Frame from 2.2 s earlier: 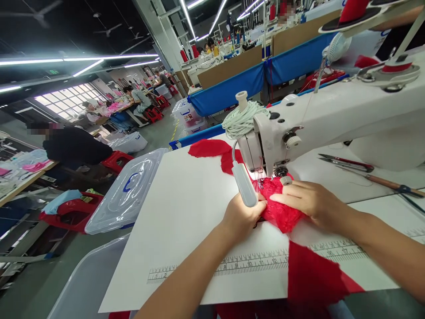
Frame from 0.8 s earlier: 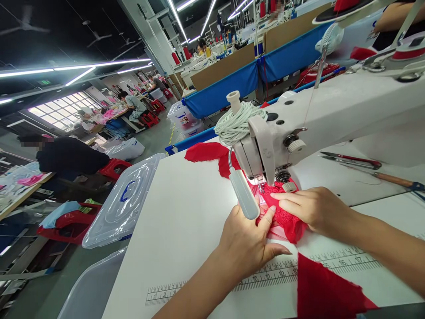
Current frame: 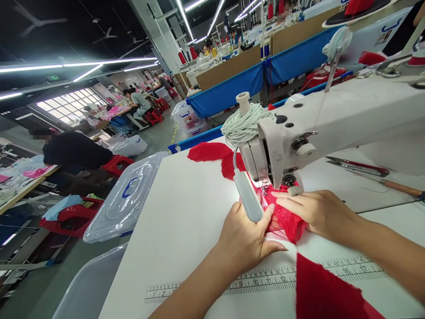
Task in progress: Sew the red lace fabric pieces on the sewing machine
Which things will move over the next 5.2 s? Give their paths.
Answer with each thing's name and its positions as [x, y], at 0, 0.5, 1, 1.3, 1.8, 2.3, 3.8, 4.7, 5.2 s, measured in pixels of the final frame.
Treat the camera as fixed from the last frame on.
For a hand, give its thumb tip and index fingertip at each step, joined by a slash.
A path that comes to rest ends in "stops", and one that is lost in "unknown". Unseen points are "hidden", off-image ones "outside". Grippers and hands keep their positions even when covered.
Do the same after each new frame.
red lace fabric piece: [286, 217] [285, 215] [286, 218] [286, 217] [284, 214] [281, 211] [277, 196] stops
red lace and mesh piece: [325, 291] [325, 291] [325, 291] [325, 291] [325, 291] [325, 291] [325, 291] [320, 280] [318, 282]
left hand: [292, 252]/[272, 205] [297, 257]/[271, 206] [293, 254]/[272, 205] [298, 259]/[273, 209] [293, 254]/[271, 205] [288, 243]/[269, 202] unknown
right hand: [300, 210]/[279, 206] [298, 208]/[278, 202] [306, 209]/[285, 212] [311, 208]/[295, 215] [306, 206]/[297, 214] [306, 208]/[290, 208] [302, 193]/[290, 194] [286, 202]/[288, 215] [305, 192]/[294, 195]

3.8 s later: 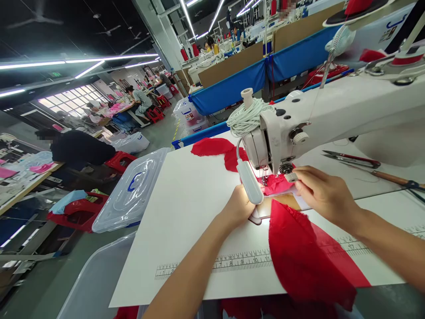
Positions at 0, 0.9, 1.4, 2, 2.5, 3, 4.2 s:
red lace fabric piece: [276, 184] [276, 182] [277, 183] [275, 183] [275, 185] [278, 196] [280, 196]
right hand: [298, 182]/[288, 182] [284, 189]/[285, 202] [301, 180]/[292, 183] [280, 197]/[275, 196] [282, 198]/[276, 199] unknown

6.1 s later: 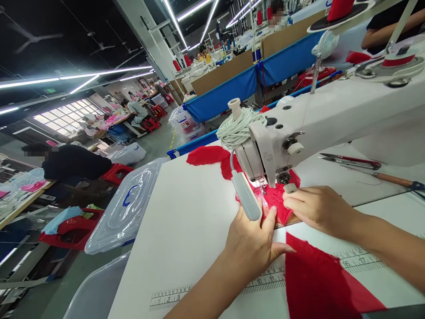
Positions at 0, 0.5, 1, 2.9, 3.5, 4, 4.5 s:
red lace fabric piece: [276, 200] [275, 198] [274, 199] [270, 190] [269, 193] [272, 197] [272, 197]
red lace and mesh piece: [320, 279] [320, 279] [320, 279] [312, 273] [312, 275] [317, 275] [317, 269]
left hand: [301, 255]/[274, 208] [293, 246]/[269, 204] [273, 217]/[268, 210] [264, 205]/[268, 202] [266, 205]/[267, 213] [280, 224]/[272, 221] [296, 250]/[272, 217]
right hand: [294, 200]/[300, 215] [297, 196]/[299, 210] [293, 203]/[282, 204] [276, 200]/[273, 206] [284, 202]/[274, 203] [284, 203]/[288, 214] [287, 203]/[293, 215]

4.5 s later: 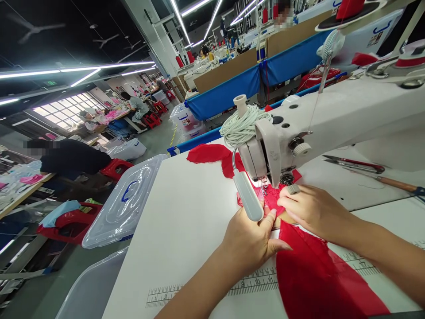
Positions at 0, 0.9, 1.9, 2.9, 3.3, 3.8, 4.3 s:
red lace fabric piece: [273, 198] [273, 196] [271, 195] [268, 190] stops
red lace and mesh piece: [317, 272] [318, 275] [315, 270] [314, 261] [315, 266] stops
left hand: [297, 252]/[272, 217] [294, 246]/[273, 209] [295, 244]/[271, 205] [298, 248]/[269, 202] [300, 249]/[271, 204] [296, 242]/[271, 202] [292, 239]/[272, 204]
right hand: [288, 204]/[294, 216] [290, 201]/[295, 215] [293, 197]/[292, 208] [288, 205]/[274, 209] [289, 203]/[275, 208] [289, 201]/[277, 207] [287, 200]/[276, 204]

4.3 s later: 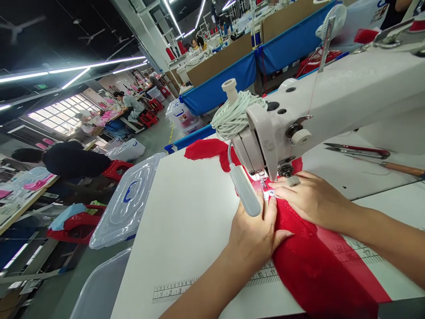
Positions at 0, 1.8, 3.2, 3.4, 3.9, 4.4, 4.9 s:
red lace fabric piece: [267, 183] [233, 163] stops
red lace and mesh piece: [317, 257] [307, 246] [325, 243] [331, 243] [299, 253] [295, 253] [301, 256]
red lace fabric piece: [205, 149] hidden [218, 137] stops
right hand: [287, 192]/[276, 196] [291, 173]/[283, 179] [346, 252]/[338, 244] [350, 246]/[346, 240] [320, 267]/[308, 243] [303, 229]/[291, 224] [312, 240]/[300, 232]

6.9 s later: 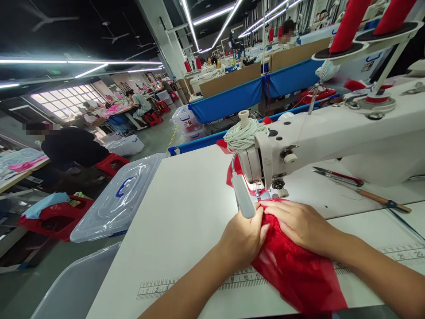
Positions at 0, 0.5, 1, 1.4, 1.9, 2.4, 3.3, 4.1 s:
red lace and mesh piece: [297, 260] [298, 254] [300, 256] [300, 255] [298, 255] [299, 251] [299, 251] [295, 247]
left hand: [268, 223]/[270, 216] [278, 238]/[265, 209] [278, 238]/[264, 207] [277, 236]/[264, 207] [275, 234]/[263, 208] [273, 237]/[258, 228] [282, 252]/[267, 211] [276, 245]/[264, 216]
right hand: [284, 219]/[261, 214] [285, 216]/[266, 214] [283, 214]/[267, 209] [283, 214]/[268, 209] [283, 210]/[267, 208] [287, 218]/[270, 221] [286, 217]/[273, 219] [286, 218]/[277, 230]

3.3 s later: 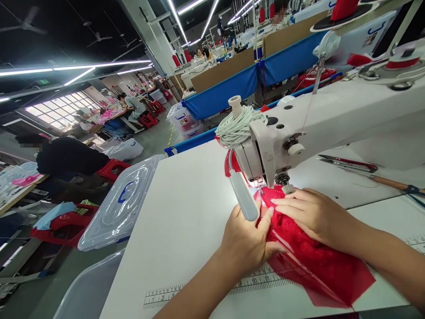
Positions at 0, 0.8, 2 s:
red lace and mesh piece: [311, 251] [306, 246] [304, 244]
left hand: [292, 255]/[271, 208] [284, 247]/[269, 213] [293, 258]/[271, 210]
right hand: [293, 213]/[278, 216] [293, 215]/[284, 228] [297, 208]/[287, 218]

